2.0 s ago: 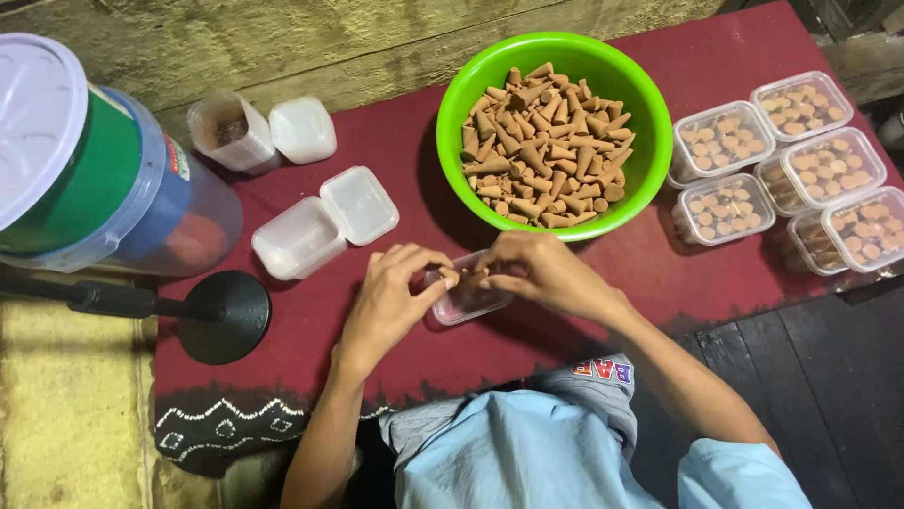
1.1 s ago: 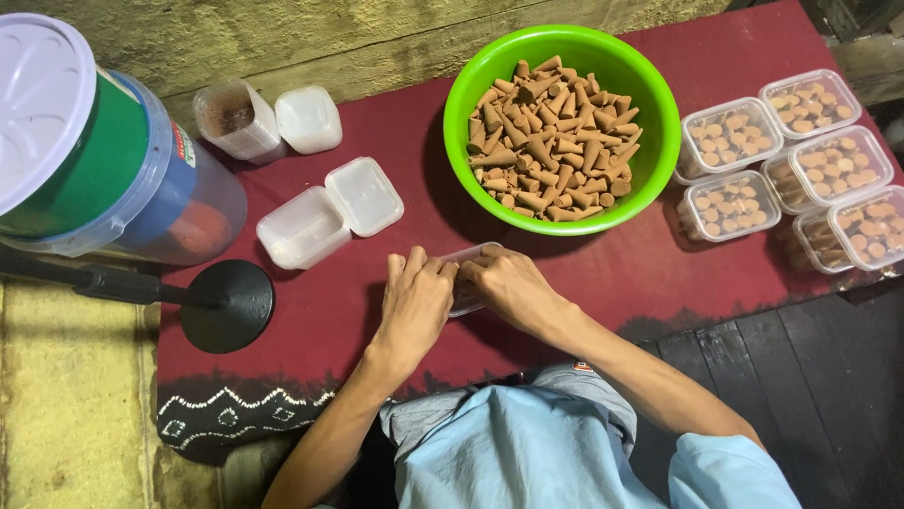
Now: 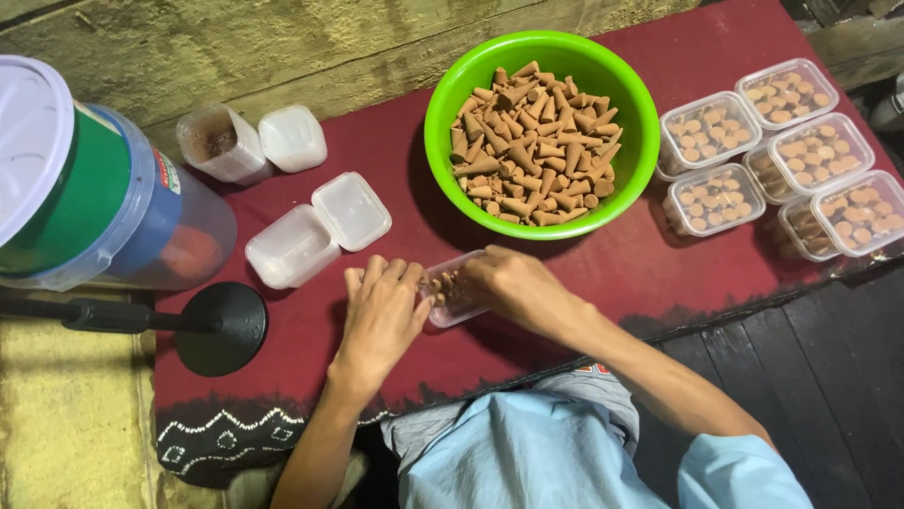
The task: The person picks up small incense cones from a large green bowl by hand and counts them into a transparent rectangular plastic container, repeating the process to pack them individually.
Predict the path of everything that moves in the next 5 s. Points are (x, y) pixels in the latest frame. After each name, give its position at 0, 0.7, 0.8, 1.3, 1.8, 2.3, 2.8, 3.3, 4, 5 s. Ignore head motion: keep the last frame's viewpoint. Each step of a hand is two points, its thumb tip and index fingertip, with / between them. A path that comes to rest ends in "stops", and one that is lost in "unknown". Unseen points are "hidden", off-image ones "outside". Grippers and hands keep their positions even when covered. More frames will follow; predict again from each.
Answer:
left hand: (430, 304)/(421, 289) (535, 166)/(536, 130) (525, 177)/(529, 141) (494, 171)/(512, 139) (532, 151)/(539, 132) (518, 158)/(520, 144) (502, 184)/(501, 165) (509, 199)/(508, 181) (492, 180)/(486, 159) (496, 181)/(488, 160)
right hand: (470, 292)/(473, 287) (580, 188)/(567, 179) (597, 180)/(590, 182) (544, 201)/(550, 185) (594, 162)/(601, 159) (585, 176)/(592, 157) (566, 168)/(550, 151) (553, 179)/(542, 153) (560, 170)/(550, 146) (515, 193)/(523, 176)

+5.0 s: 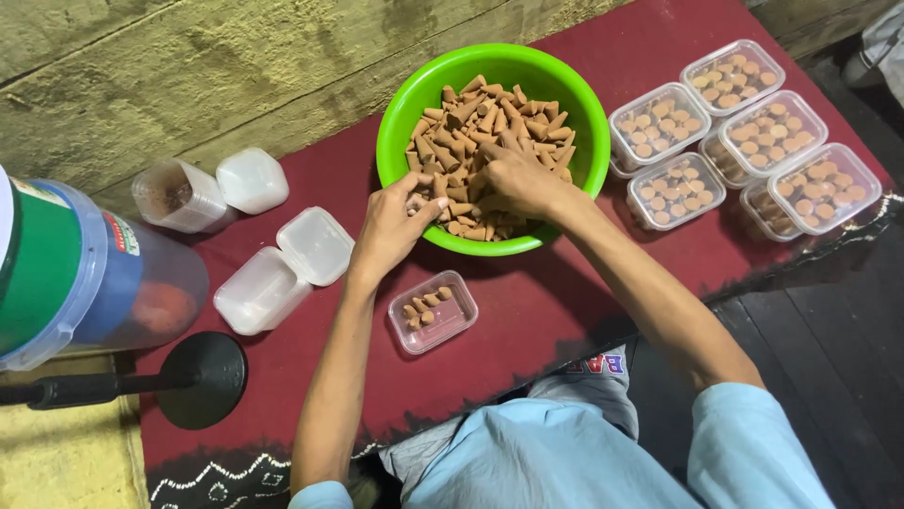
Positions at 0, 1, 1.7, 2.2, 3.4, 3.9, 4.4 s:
brown incense cone: (438, 204) hidden hidden (447, 189) (463, 204) (437, 309) hidden
brown incense cone: hidden hidden hidden hidden (499, 198) (456, 287) hidden
left hand: (448, 206)/(439, 185) (484, 205)/(476, 194) (491, 216)/(485, 210) (456, 189)/(448, 184) (472, 203)/(473, 193) (432, 315)/(432, 300) (433, 327)/(435, 320)
right hand: (477, 210)/(483, 192) (508, 168)/(504, 125) (516, 212)/(525, 203) (543, 170)/(542, 156) (500, 213)/(494, 192) (456, 288)/(453, 286) (455, 304)/(463, 304)

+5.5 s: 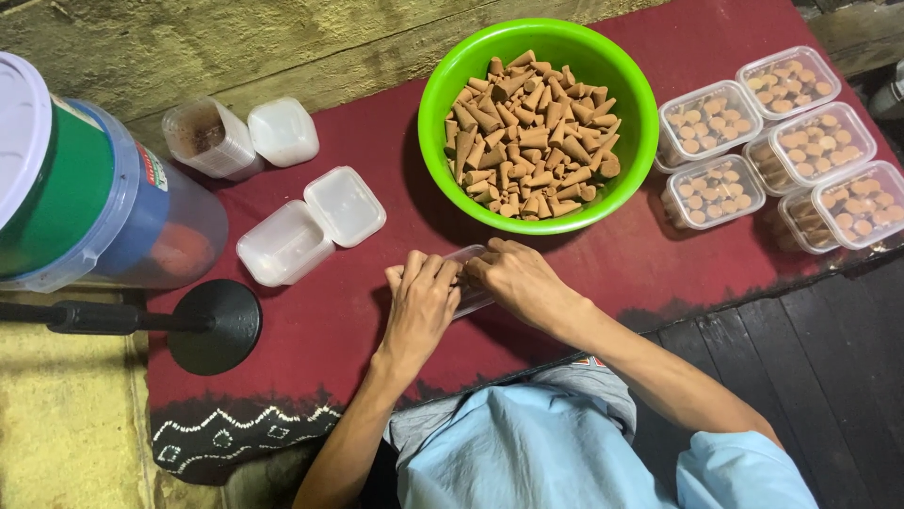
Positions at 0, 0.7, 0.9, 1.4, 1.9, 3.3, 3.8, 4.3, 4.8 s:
left hand: (456, 291)/(461, 280) (462, 297)/(455, 284) (459, 282)/(456, 269) (523, 205)/(519, 193) (520, 196)/(516, 189) (485, 176)/(486, 161) (468, 162)/(476, 156) (487, 174)/(491, 163) (496, 151)/(505, 128)
right hand: (479, 275)/(478, 270) (492, 278)/(491, 273) (520, 243)/(518, 241) (568, 159)/(587, 154) (577, 195)/(584, 170) (532, 199)/(538, 186) (563, 142)/(557, 136) (570, 155)/(565, 135) (582, 153)/(584, 139)

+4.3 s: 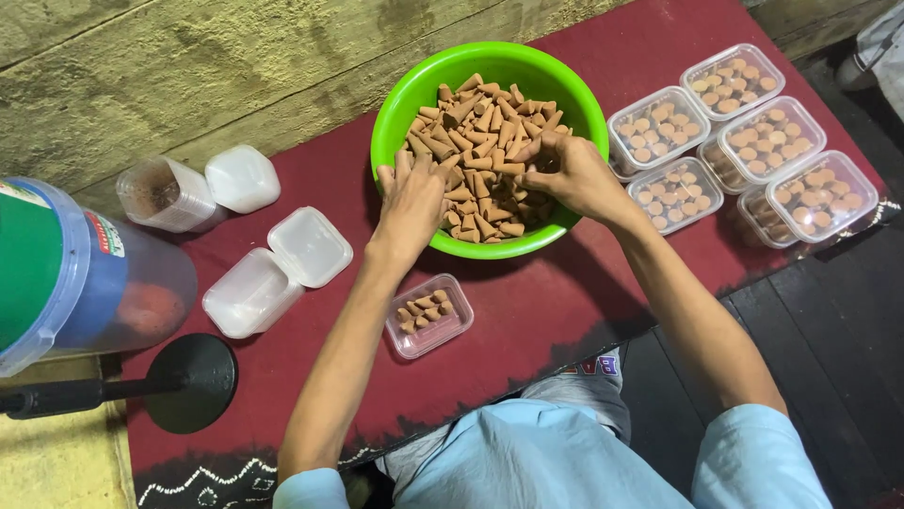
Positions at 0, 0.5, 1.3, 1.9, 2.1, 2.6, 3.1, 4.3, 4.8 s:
brown incense cone: hidden hidden hidden hidden hidden hidden (448, 170) (385, 240) (384, 222)
left hand: (444, 204)/(446, 194) (448, 182)/(454, 160) (439, 189)/(438, 168) (400, 177)/(421, 160) (397, 183)/(432, 158) (432, 180)/(428, 176) (453, 176)/(454, 163) (389, 239)/(389, 230) (386, 219)/(387, 203)
right hand: (520, 180)/(514, 160) (535, 175)/(535, 161) (529, 167)/(524, 136) (532, 168)/(528, 141) (532, 166)/(529, 141) (532, 167)/(529, 140) (521, 180)/(516, 138) (430, 159)/(421, 129) (483, 104)/(488, 99)

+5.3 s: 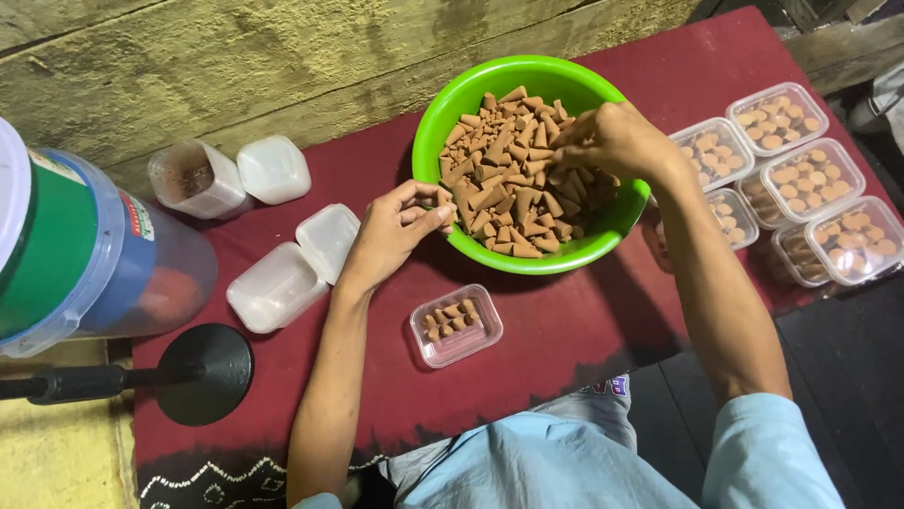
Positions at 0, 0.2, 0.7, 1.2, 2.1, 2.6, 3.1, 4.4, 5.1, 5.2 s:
brown incense cone: (448, 212) (461, 210) (464, 210) (444, 277) hidden hidden hidden (436, 350) stops
brown incense cone: hidden hidden (531, 144) (514, 254) hidden hidden hidden (451, 342) stops
left hand: (451, 211)/(453, 195) (464, 208)/(467, 193) (470, 207)/(468, 202) (449, 282)/(446, 262) (437, 352)/(436, 353) (439, 352)/(435, 349) (435, 354)/(433, 349) (461, 210)/(457, 201) (503, 163)/(513, 152) (507, 166)/(514, 151)
right hand: (558, 161)/(560, 159) (562, 139)/(556, 128) (522, 145)/(537, 133) (519, 256)/(518, 235) (457, 353)/(461, 345) (450, 351)/(457, 345) (452, 350)/(458, 346) (621, 168)/(616, 159) (573, 159)/(569, 142) (584, 161)/(579, 143)

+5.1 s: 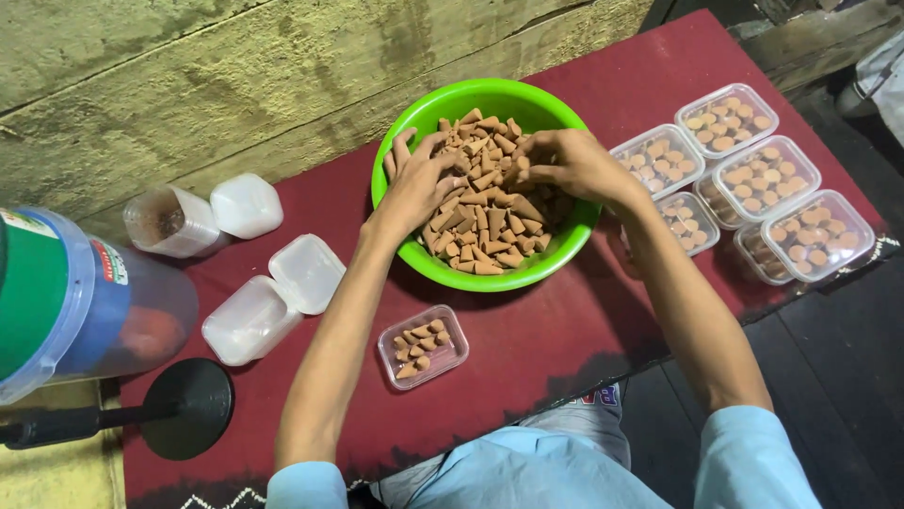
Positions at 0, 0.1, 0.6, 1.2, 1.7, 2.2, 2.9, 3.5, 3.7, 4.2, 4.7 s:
brown incense cone: hidden hidden hidden hidden hidden (480, 123) (436, 300) (420, 372) (419, 372) hidden hidden
brown incense cone: hidden hidden hidden (530, 175) (531, 164) (533, 165) (484, 290) (437, 367) (439, 361) hidden hidden
left hand: (457, 184)/(465, 173) (462, 187)/(467, 172) (482, 189)/(483, 171) (496, 172)/(485, 161) (477, 157)/(477, 122) (480, 124)/(479, 118) (422, 298)/(423, 288) (422, 374)/(425, 370) stops
right hand: (519, 177)/(514, 160) (528, 179)/(523, 161) (539, 171)/(533, 154) (532, 179)/(530, 165) (531, 163)/(534, 143) (524, 164)/(533, 143) (493, 290)/(486, 276) (446, 375)/(444, 367) (449, 368)/(455, 362) stops

